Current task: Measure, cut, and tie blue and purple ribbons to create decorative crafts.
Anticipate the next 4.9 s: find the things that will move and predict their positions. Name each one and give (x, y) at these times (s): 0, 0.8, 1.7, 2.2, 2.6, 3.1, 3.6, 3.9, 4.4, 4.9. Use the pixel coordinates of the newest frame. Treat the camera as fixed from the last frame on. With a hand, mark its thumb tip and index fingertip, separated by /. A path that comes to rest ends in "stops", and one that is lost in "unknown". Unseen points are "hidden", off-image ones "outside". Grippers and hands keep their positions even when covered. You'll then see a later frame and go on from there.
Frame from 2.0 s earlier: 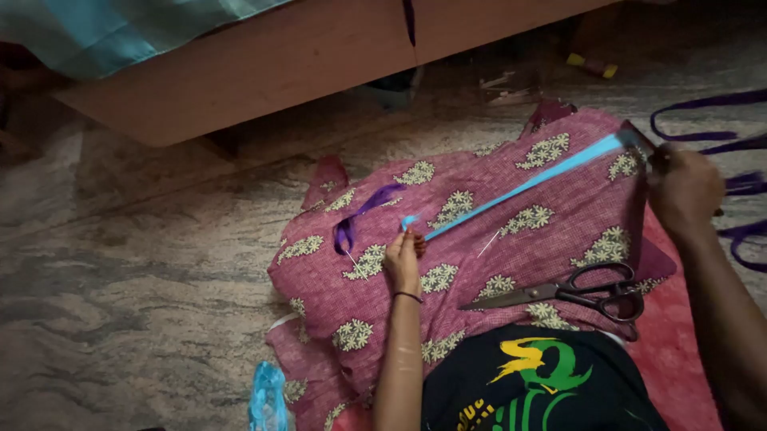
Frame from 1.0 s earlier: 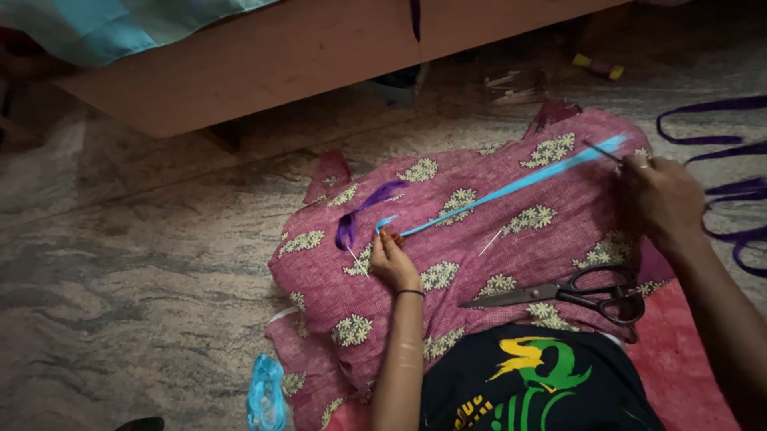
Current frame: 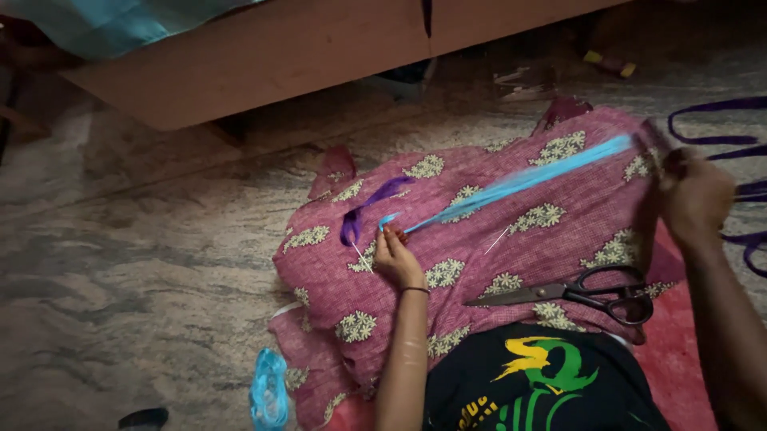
thin light blue thread strand: (503, 188) (497, 188) (505, 186) (452, 235) (401, 261) (381, 283) (407, 273) (375, 290) (378, 287) (368, 287)
dark brown comb: (660, 145) (622, 154) (648, 283) (627, 273) stops
long silver needle: (497, 239) (497, 239) (497, 239) (484, 251) hidden hidden hidden (477, 231) (481, 234) hidden
left hand: (385, 228)/(395, 225) (375, 224)/(391, 227) (379, 225)/(390, 225) (346, 233)/(350, 229) (240, 295)/(250, 295) (231, 328)/(241, 324) (388, 259)/(364, 242) (466, 245)/(460, 248) (469, 251)/(459, 243) (465, 258)/(461, 251)
right hand: (669, 168)/(669, 165) (643, 174)/(634, 165) (657, 233)/(659, 229) (466, 240)/(455, 237) (483, 242)/(478, 244) (467, 255)/(461, 259) (460, 253)/(454, 254) (471, 248)/(465, 247) (471, 255)/(466, 260) (477, 248)/(471, 253)

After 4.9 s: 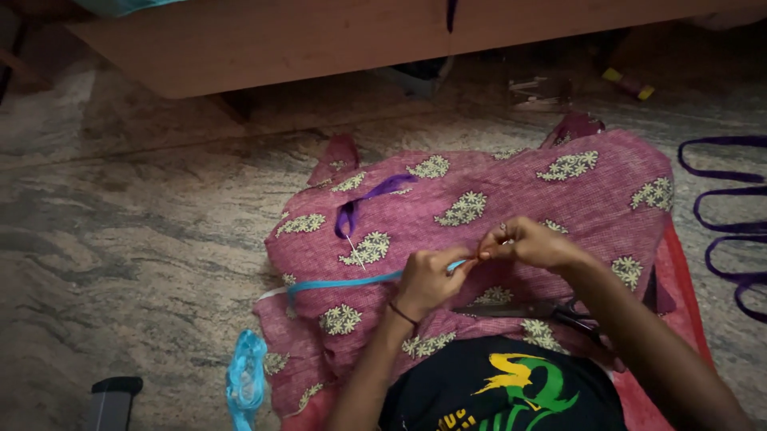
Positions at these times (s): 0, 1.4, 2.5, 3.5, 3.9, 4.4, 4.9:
thin light blue thread strand: (372, 280) (348, 272) (354, 272) (365, 266) (364, 269) (365, 277) (364, 279)
long silver needle: hidden (464, 191) hidden (489, 211) (483, 217) (443, 215) (441, 228)
left hand: (474, 263)/(470, 256) (434, 202)/(437, 196) (443, 208)/(444, 203) (450, 209)/(452, 205) (448, 213)/(451, 206) (427, 214)/(431, 210) (426, 218)/(434, 213)
right hand: (486, 254)/(479, 259) (477, 193)/(476, 189) (506, 172)/(509, 179) (484, 204)/(488, 202) (476, 208)/(479, 207) (455, 216)/(455, 216) (452, 225)/(450, 223)

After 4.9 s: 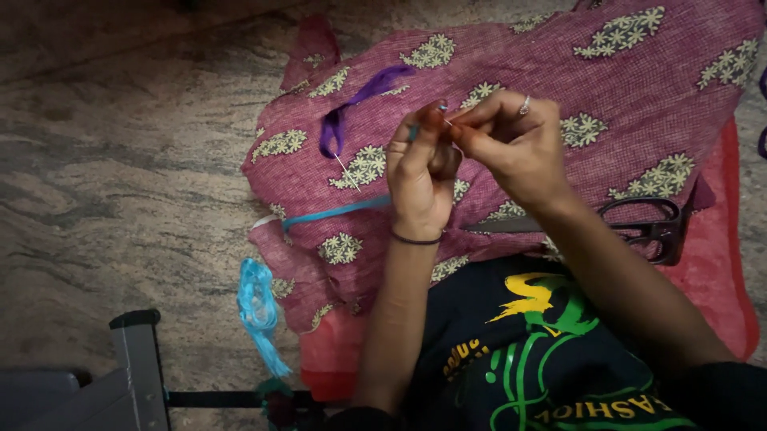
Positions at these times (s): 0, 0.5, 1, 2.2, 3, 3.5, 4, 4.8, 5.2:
thin light blue thread strand: (357, 206) (367, 224) (372, 223) (358, 221) (350, 220) (352, 223) stops
long silver needle: (451, 125) (477, 123) (499, 122) hidden hidden hidden hidden hidden hidden
left hand: (428, 118)/(440, 109) (447, 138)/(455, 138) (424, 132)/(458, 122) (454, 124)/(455, 126) (456, 115)/(449, 108) (441, 104)/(444, 115) (467, 119)/(451, 110) (489, 126)/(454, 104) (481, 122)/(456, 112)
right hand: (464, 126)/(463, 123) (462, 134)/(456, 126) (486, 127)/(476, 132) (476, 126)/(466, 113) (472, 101)/(464, 109) (465, 115)/(451, 114) (463, 119)/(457, 118) (472, 107)/(462, 114) (470, 104)/(458, 115)

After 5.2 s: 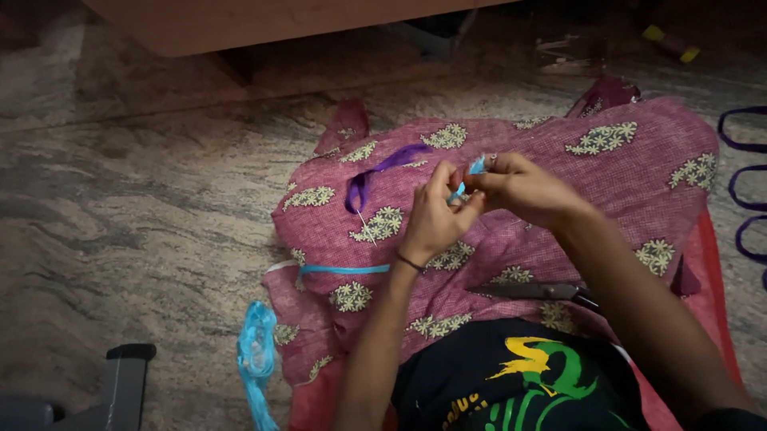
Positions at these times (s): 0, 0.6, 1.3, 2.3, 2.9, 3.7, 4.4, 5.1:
thin light blue thread strand: (366, 271) (406, 265) (408, 262) (379, 230) (326, 226) (298, 172) (321, 203) (321, 203)
thick light blue thread bundle: (256, 351) (256, 351) (256, 351) (256, 351) (256, 351) (256, 351) (242, 336) (104, 312)
long silver needle: hidden (445, 187) (434, 209) (435, 197) (340, 190) (344, 231) (347, 261) (347, 261)
left hand: (481, 194)/(461, 184) (406, 168)/(396, 153) (416, 204)/(424, 208) (328, 276)/(332, 276) (294, 286)/(301, 286) (253, 340)/(253, 339) (245, 351)/(238, 352) (154, 249)/(161, 251)
right hand: (472, 179)/(461, 187) (460, 196)/(452, 200) (446, 215)/(443, 210) (453, 201)/(449, 197) (354, 190)/(360, 189) (371, 177)/(370, 171) (382, 268)/(373, 259) (425, 264)/(412, 254)

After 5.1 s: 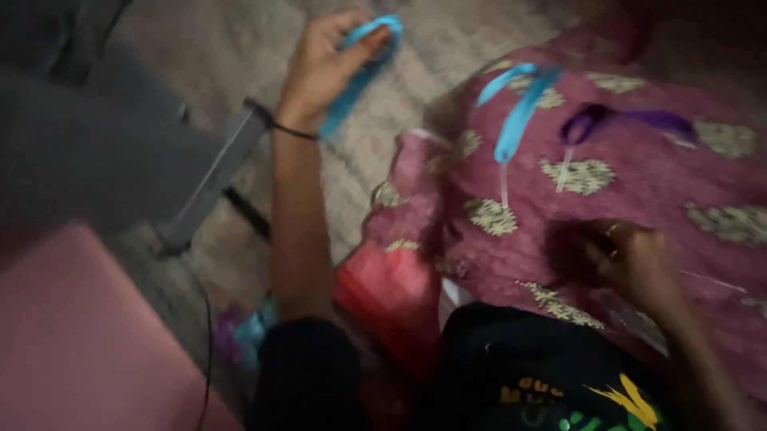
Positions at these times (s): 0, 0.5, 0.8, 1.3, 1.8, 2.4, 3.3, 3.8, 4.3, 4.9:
thick light blue thread bundle: (362, 66) outside outside outside outside outside outside outside outside outside
left hand: (385, 34)/(384, 42) outside outside outside outside outside outside outside outside outside
right hand: (584, 246)/(575, 226) outside outside outside outside outside outside outside outside outside

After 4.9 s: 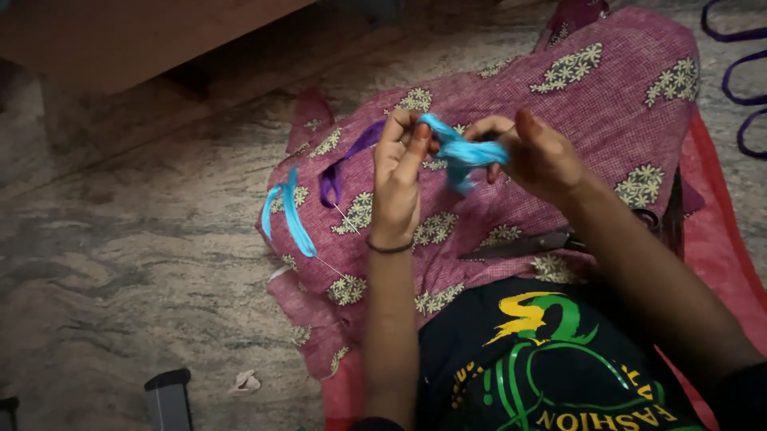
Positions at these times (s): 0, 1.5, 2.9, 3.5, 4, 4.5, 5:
thick light blue thread bundle: (460, 151) (580, 121) (588, 99) (576, 110) stops
dark brown comb: (674, 213) (672, 223) outside (630, 67) (682, 71) (663, 67) (679, 36)
left hand: (422, 128)/(427, 121) (522, 151)/(509, 147) (535, 123)/(532, 98) (533, 124)/(524, 144) (527, 133)/(519, 149) (528, 138)/(518, 153) (523, 152)/(516, 165)
right hand: (531, 114)/(473, 149) (664, 187)/(685, 188) outside (644, 97)/(637, 73) (660, 86)/(657, 66) (668, 90)/(675, 75) (685, 58)/(687, 43)

